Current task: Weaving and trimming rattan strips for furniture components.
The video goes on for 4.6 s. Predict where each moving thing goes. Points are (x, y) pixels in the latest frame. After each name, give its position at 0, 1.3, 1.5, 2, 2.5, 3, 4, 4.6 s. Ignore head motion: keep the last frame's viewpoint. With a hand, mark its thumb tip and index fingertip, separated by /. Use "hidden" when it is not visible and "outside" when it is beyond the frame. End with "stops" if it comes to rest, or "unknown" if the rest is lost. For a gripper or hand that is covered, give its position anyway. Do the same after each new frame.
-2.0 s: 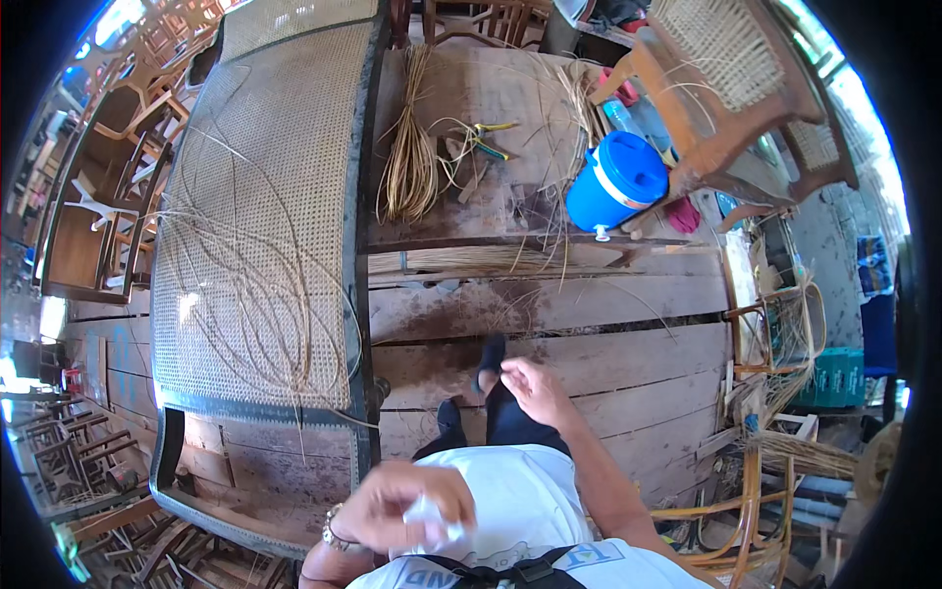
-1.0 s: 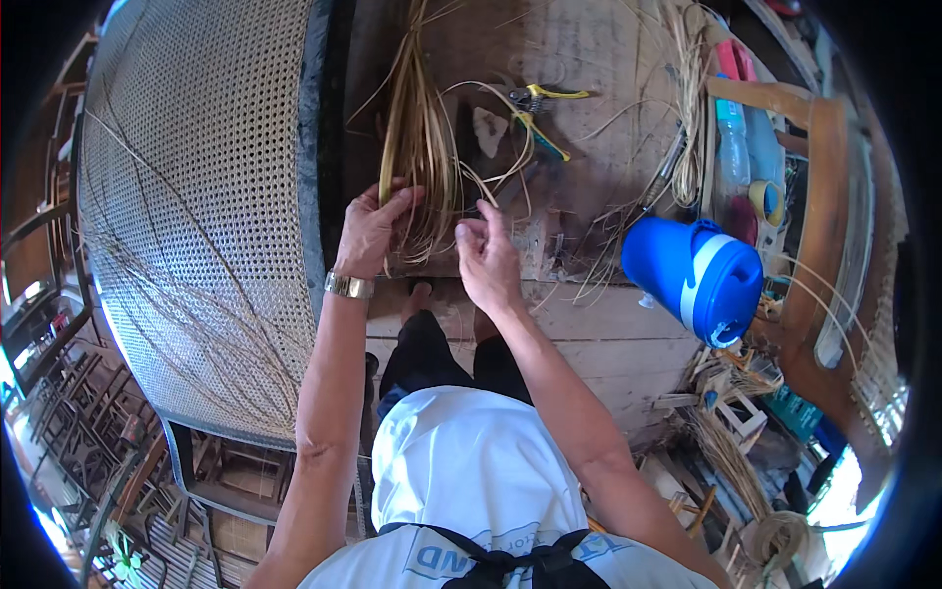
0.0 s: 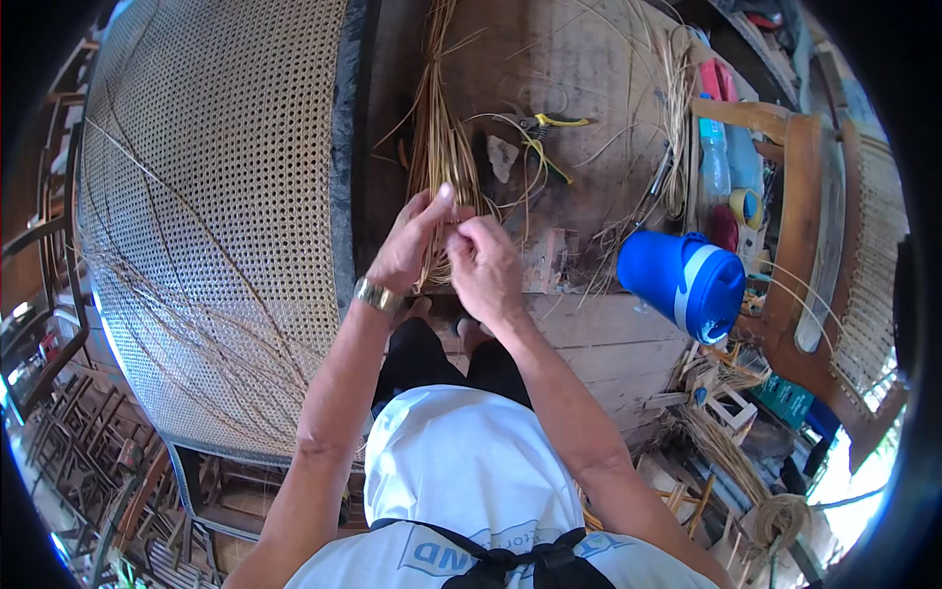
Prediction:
tied bundle of rattan strips: (440, 147) (420, 130) stops
long single rattan strip: (452, 218) (548, 407) (563, 416) (578, 420) (502, 390) (538, 404) (499, 378) (577, 242)
left hand: (445, 190)/(457, 197) (492, 405)/(483, 395) (376, 375)/(356, 369) (331, 348)/(316, 333) (342, 358)/(316, 342) (423, 371)/(404, 356) (307, 147)/(300, 135) (557, 228)/(555, 217)
right hand: (455, 234)/(462, 236) (594, 416)/(591, 410) (657, 432)/(657, 428) (679, 444)/(680, 444) (663, 476)/(668, 478) (623, 482)/(631, 481) (570, 461)/(570, 462) (584, 278)/(577, 284)

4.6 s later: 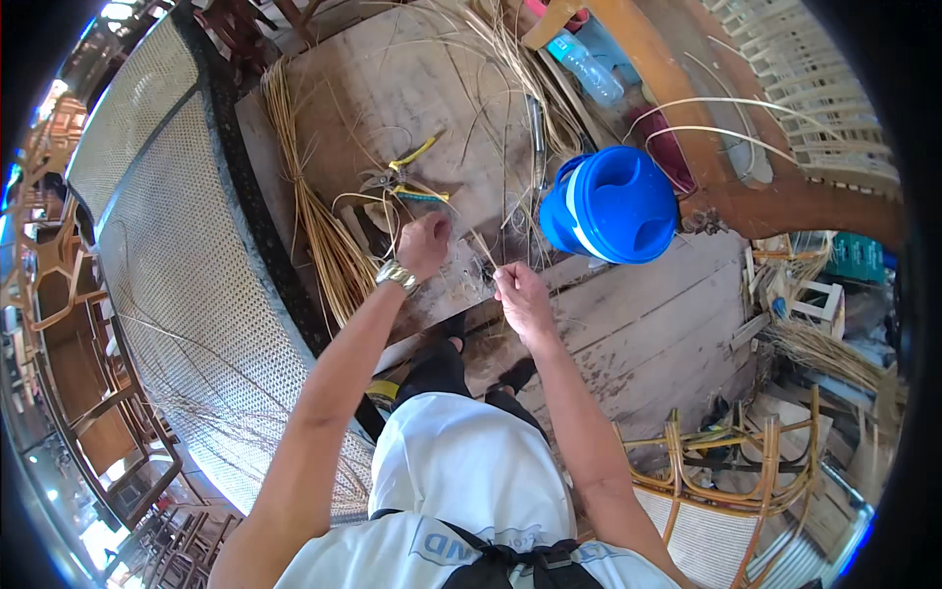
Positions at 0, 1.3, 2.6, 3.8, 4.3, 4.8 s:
long single rattan strip: (477, 243) (463, 236) (472, 245) (465, 233) (465, 235) (487, 279)
small metal knife: hidden (440, 277) (450, 217) (466, 270) stops
left hand: (455, 242)/(452, 233) (447, 283)/(445, 284) (474, 228)/(463, 223) (463, 272)/(459, 271) (466, 271)/(464, 270) (464, 267)/(463, 265)
right hand: (495, 271)/(496, 279) (493, 295)/(499, 293) (493, 293)/(499, 292) (494, 291)/(499, 296) (495, 292)/(502, 300) (507, 324)/(513, 334)

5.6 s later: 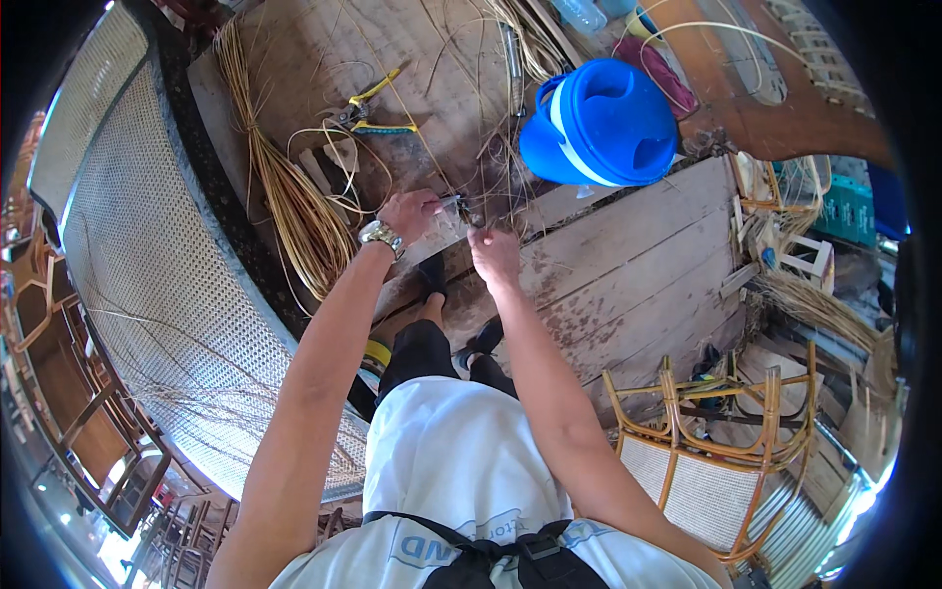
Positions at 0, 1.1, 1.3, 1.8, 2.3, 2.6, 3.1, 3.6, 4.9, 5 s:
long single rattan strip: (442, 177) (440, 164) (438, 162) (440, 169) (479, 239) (446, 186) (489, 256) hidden (511, 353) (515, 350)
small metal knife: (445, 202) (450, 205) (451, 204) (447, 203) (452, 203) (450, 204) (454, 205) (421, 234) hidden hidden
left hand: (437, 205)/(435, 205) (441, 209)/(440, 207) (443, 208)/(440, 207) (440, 208)/(437, 206) (439, 204)/(438, 205) (440, 207)/(438, 209) (440, 208)/(437, 210) (442, 236)/(429, 242) (466, 357)/(456, 351) (450, 351)/(439, 345)
right hand: (468, 228)/(485, 231) (473, 229)/(484, 231) (469, 230)/(491, 220) (471, 226)/(473, 245) (527, 347)/(532, 351) (476, 239)/(484, 242) (534, 357)/(540, 360) (591, 382)/(588, 385) (547, 366)/(545, 369) (566, 362)/(563, 365)

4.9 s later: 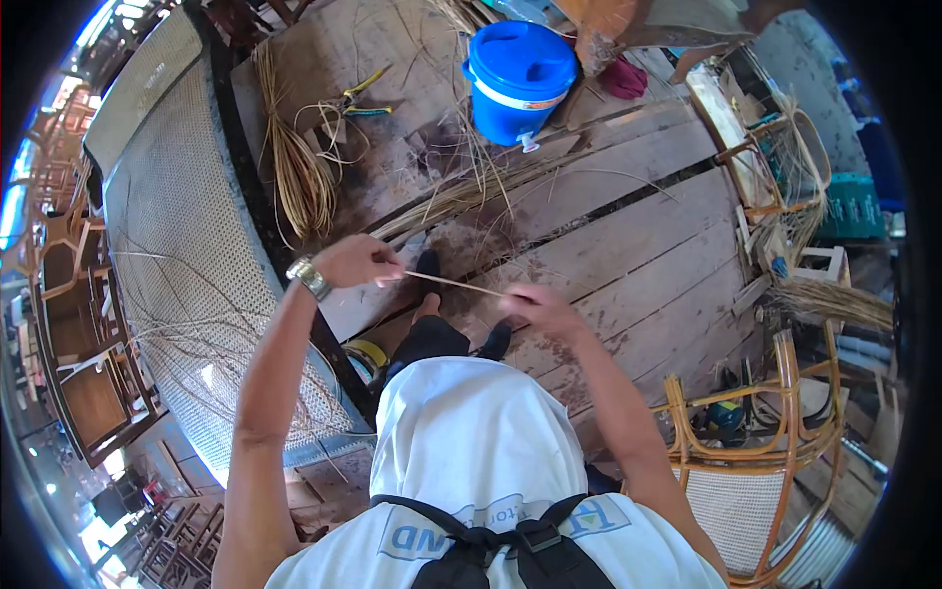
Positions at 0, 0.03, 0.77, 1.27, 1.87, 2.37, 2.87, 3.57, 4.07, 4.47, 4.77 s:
long single rattan strip: (453, 283) (458, 282) (402, 114) (436, 151) (431, 143) (418, 153) (418, 160) (406, 148) (401, 148) (404, 150) (393, 135)
small metal knife: hidden hidden hidden hidden hidden (375, 119) (383, 127) (377, 112) (370, 119) (387, 161) (402, 151)
left hand: (402, 274)/(397, 276) (387, 267)/(383, 269) (305, 8)/(298, 5) (409, 182)/(423, 171) (411, 260)/(418, 248) (402, 124)/(406, 130) (404, 135)/(404, 139) (388, 111)/(384, 113) (379, 116)/(362, 118) (404, 169)/(383, 176) (417, 162)/(397, 159)
right hand: (496, 305)/(497, 312) (520, 306)/(520, 313) (521, 247)/(521, 255) (479, 171)/(474, 175) (466, 160)/(460, 166) (458, 205)/(452, 214) (440, 188)/(439, 196) (426, 187)/(428, 185) (434, 208)/(434, 203) (432, 198)/(436, 196) (433, 197)/(438, 196)

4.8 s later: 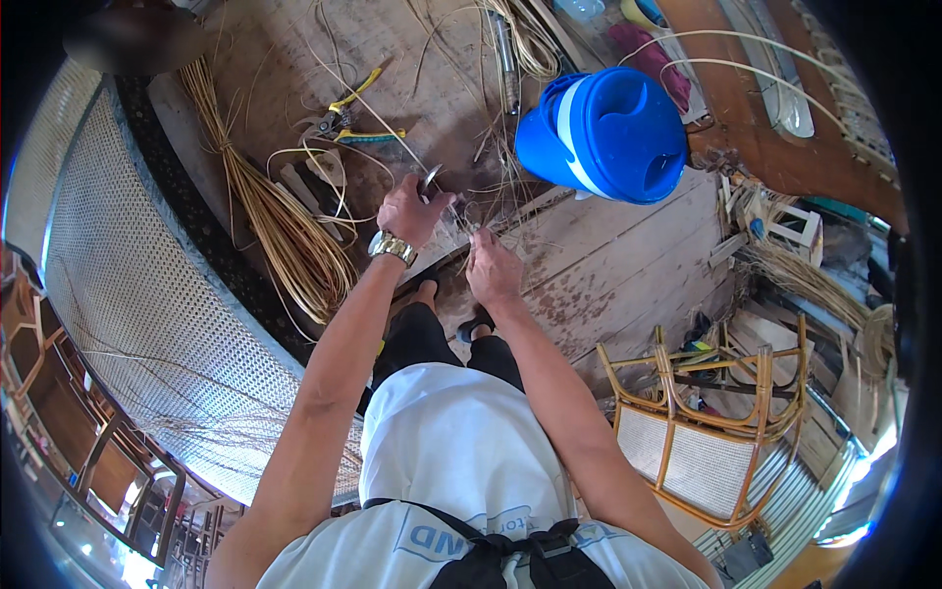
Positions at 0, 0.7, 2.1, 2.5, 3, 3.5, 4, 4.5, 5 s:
long single rattan strip: (412, 156) (411, 155) (425, 166) (468, 240) (434, 179) (466, 239) (433, 181) (526, 318) (574, 399)
small metal knife: (428, 181) (431, 180) (443, 212) (438, 208) (435, 203) (437, 203) (435, 204) (440, 207) (447, 207)
left hand: (452, 200)/(421, 189) (452, 201)/(424, 192) (436, 218)/(428, 216) (432, 215)/(425, 215) (430, 211)/(422, 209) (422, 214)/(423, 212) (429, 214)/(423, 211) (435, 205)/(426, 200) (469, 213)/(456, 206)
right hand: (474, 242)/(479, 240) (471, 242)/(478, 240) (466, 229)/(475, 239) (519, 333)/(526, 335) (466, 229)/(464, 242) (518, 335)/(526, 327) (469, 240)/(475, 254) (599, 432)/(605, 433) (572, 418)/(572, 423)

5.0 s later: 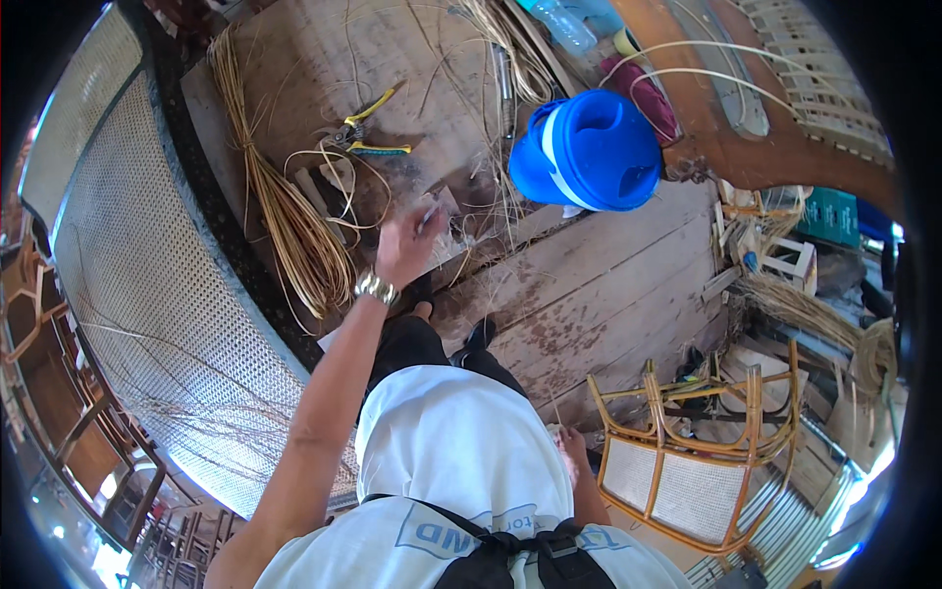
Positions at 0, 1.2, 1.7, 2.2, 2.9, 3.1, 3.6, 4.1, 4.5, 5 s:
long single rattan strip: (556, 412) (562, 306) (418, 296) (398, 287) (52, 321) (110, 342) (168, 358) (180, 320) (191, 293) (191, 293)
small metal knife: (428, 218) hidden hidden hidden hidden hidden (278, 516) (324, 465) (355, 431) (319, 396)
left hand: (448, 223)/(437, 218) (563, 357)/(582, 331) (217, 372)/(220, 368) (318, 413)/(325, 401) outside (310, 539)/(316, 532) (283, 502)/(251, 493) (327, 456)/(329, 452) (359, 432)/(345, 431) (328, 390)/(306, 386)
right hand: (555, 431)/(555, 436) (606, 340)/(599, 330) (657, 341)/(657, 341) (665, 343)/(664, 343) (190, 534)/(198, 506) (166, 470)/(170, 456) (216, 437)/(216, 442) (42, 314)/(27, 322) (230, 343)/(224, 338) (321, 276)/(324, 270)

